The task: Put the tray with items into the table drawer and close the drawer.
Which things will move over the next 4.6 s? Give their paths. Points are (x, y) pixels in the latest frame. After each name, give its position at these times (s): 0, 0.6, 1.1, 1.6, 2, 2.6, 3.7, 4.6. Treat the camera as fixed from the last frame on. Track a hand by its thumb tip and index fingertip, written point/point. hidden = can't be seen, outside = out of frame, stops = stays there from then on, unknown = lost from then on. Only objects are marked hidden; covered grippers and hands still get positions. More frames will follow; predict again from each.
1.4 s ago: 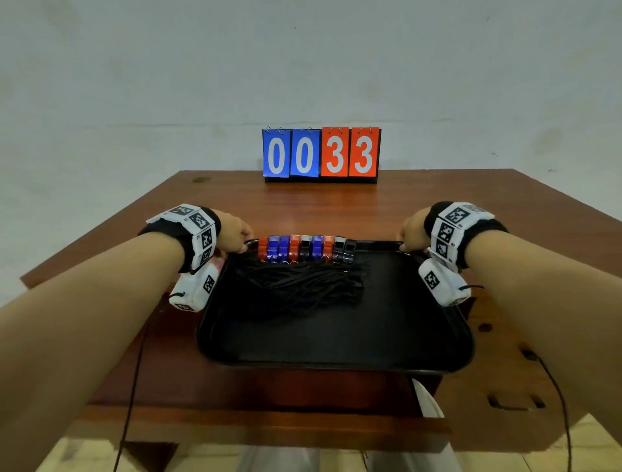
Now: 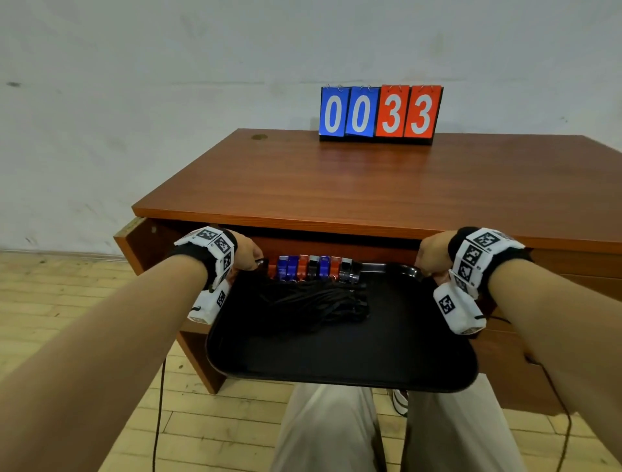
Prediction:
black tray with whistles: (340, 323) (336, 297) (338, 297) (338, 286) (334, 276) (329, 279) (329, 258) hidden
wooden desk drawer: (326, 251) (326, 251) (326, 251) (326, 251) (326, 251) (326, 251) (323, 288) (334, 259)
left hand: (255, 265)/(255, 267) (264, 248)/(252, 254) (252, 254)/(248, 260) (254, 258)/(244, 267) (262, 249)/(251, 256) (280, 293)/(245, 268) (276, 285)/(275, 249) (298, 268)/(293, 268)
right hand: (426, 273)/(429, 272) (397, 269)/(403, 252) (404, 272)/(401, 246) (411, 272)/(424, 275) (404, 262)/(415, 259) (360, 287)/(378, 266) (366, 304)/(362, 265) (372, 268)/(374, 270)

